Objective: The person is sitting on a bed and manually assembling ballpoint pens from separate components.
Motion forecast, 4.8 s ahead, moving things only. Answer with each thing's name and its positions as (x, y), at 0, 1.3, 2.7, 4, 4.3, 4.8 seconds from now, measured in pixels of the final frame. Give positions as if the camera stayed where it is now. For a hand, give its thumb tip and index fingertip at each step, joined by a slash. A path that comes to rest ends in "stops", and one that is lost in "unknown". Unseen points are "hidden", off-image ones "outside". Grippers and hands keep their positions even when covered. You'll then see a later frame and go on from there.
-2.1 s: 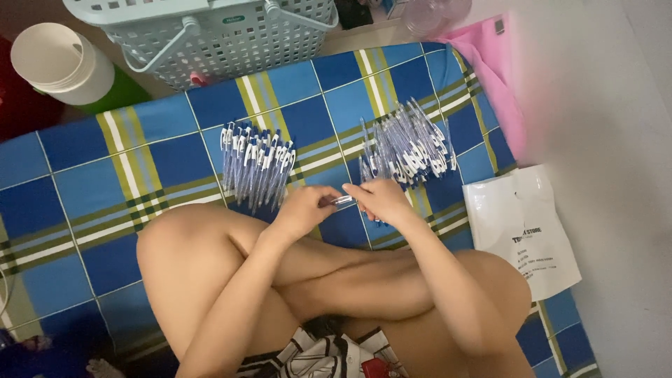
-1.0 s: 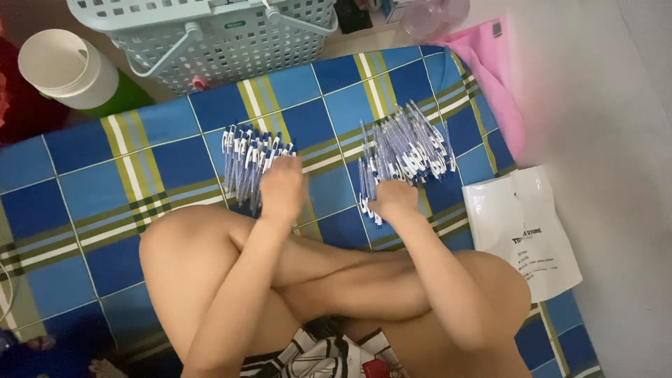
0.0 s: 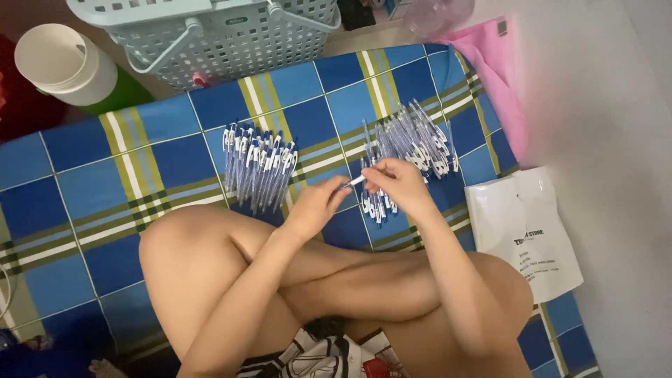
clear ballpoint pen with white clip: (350, 184) (332, 171) (303, 184) (328, 186) (335, 191) (340, 193)
thin pen refill with blue end: hidden (355, 183) (368, 172) (349, 174) hidden hidden
left hand: (349, 191)/(351, 185) (323, 163)/(325, 168) (305, 171)/(314, 161) (328, 194)/(332, 184) (334, 199)/(338, 189) (342, 203)/(343, 190)
right hand: (364, 170)/(365, 180) (353, 173)/(343, 176) (372, 159)/(364, 168) (367, 170)/(350, 165) (367, 164)/(353, 158) (359, 165)/(345, 167)

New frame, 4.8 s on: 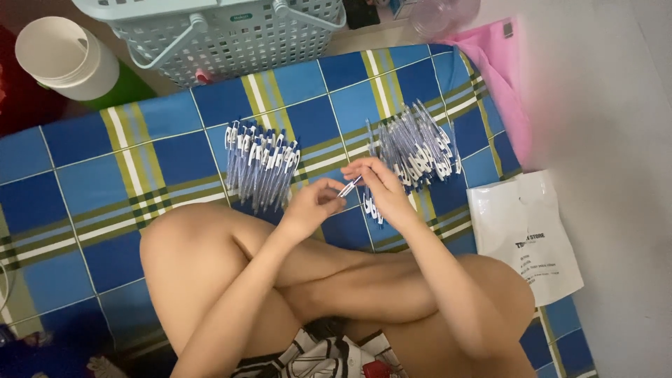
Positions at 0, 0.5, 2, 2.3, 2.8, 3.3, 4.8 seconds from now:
left hand: (344, 203)/(346, 190) (336, 203)/(340, 193) (331, 187)/(341, 173) (342, 189)/(351, 173) (348, 181)/(354, 175) (352, 182)/(358, 175) (334, 168)/(336, 171)
right hand: (363, 166)/(348, 167) (361, 181)/(364, 193) (356, 199)/(365, 196) (356, 190)/(355, 181) (370, 161)/(371, 158) (371, 159)/(364, 157) (358, 165)/(348, 177)

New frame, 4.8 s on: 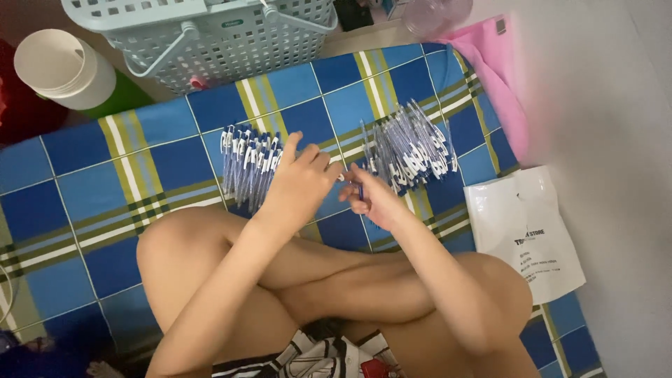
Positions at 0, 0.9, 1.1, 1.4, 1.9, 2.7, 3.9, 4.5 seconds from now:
clear ballpoint pen with white clip: (338, 175) (306, 177) (306, 180) (322, 174) (331, 186) (335, 185) (341, 196) (339, 197)
thin pen refill with blue end: (357, 186) (369, 166) (371, 176) (360, 175) (361, 171) hidden hidden hidden
left hand: (327, 169)/(329, 172) (307, 165)/(316, 155) (310, 165)/(317, 152) (326, 178)/(327, 166) (337, 192)/(336, 180) (338, 192)/(338, 182) (346, 199)/(349, 187) (339, 200)/(343, 195)
right hand: (352, 166)/(343, 178) (376, 151)/(372, 164) (366, 157)/(367, 171) (378, 148)/(374, 163) (382, 151)/(376, 162) (350, 167)/(349, 178) (358, 164)/(346, 151) (349, 188)/(355, 197)

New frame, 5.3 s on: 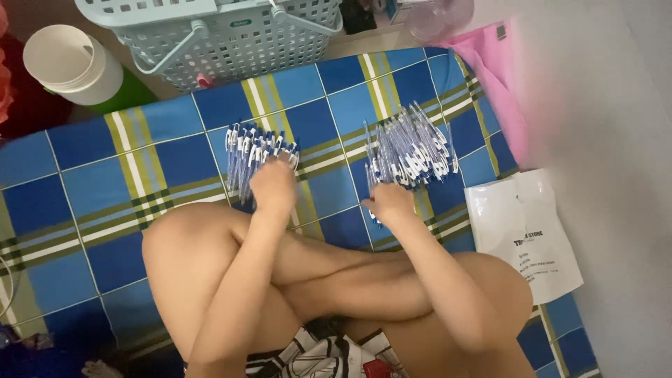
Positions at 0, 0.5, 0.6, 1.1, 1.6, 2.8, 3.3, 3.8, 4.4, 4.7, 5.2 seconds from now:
clear ballpoint pen with white clip: hidden hidden hidden (348, 190) (348, 182) (345, 173) (319, 152) (327, 176) (337, 183) (342, 187) (350, 191)
thin pen refill with blue end: hidden hidden hidden hidden hidden (360, 186) (359, 160) (381, 161) (362, 172) hidden hidden
left hand: (284, 173)/(285, 177) (272, 167)/(271, 164) (274, 165)/(273, 162) (341, 193)/(347, 190) (345, 194)/(350, 182) (332, 167)/(338, 168) (306, 150)/(316, 146) (321, 185)/(328, 178) (330, 191)/(336, 183) (335, 194)/(343, 185) (345, 199)/(352, 189)
right hand: (364, 201)/(373, 208) (373, 209)/(377, 211) (371, 210)/(378, 211) (354, 196)/(354, 195) (363, 165)/(364, 163) (353, 170)/(349, 180) (378, 163)/(376, 158) (398, 148)/(386, 156) (376, 157)/(372, 162) (388, 164)/(371, 152) (388, 154)/(374, 152)

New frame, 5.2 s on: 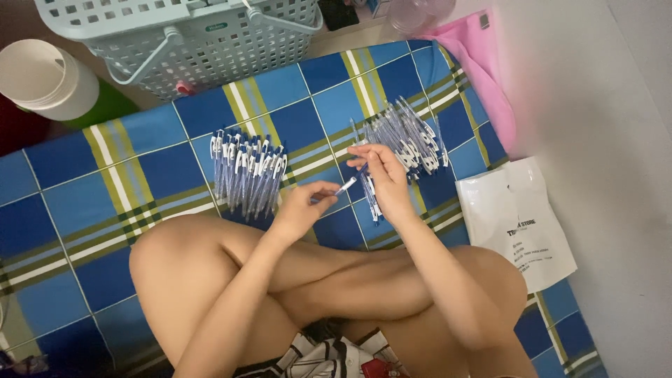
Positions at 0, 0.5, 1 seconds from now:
clear ballpoint pen with white clip: (338, 191) (332, 185) (321, 184)
left hand: (334, 199)/(340, 189) (326, 192)/(333, 184) (311, 189)/(317, 184)
right hand: (373, 151)/(359, 150) (354, 173)/(354, 171) (335, 174)/(344, 177)

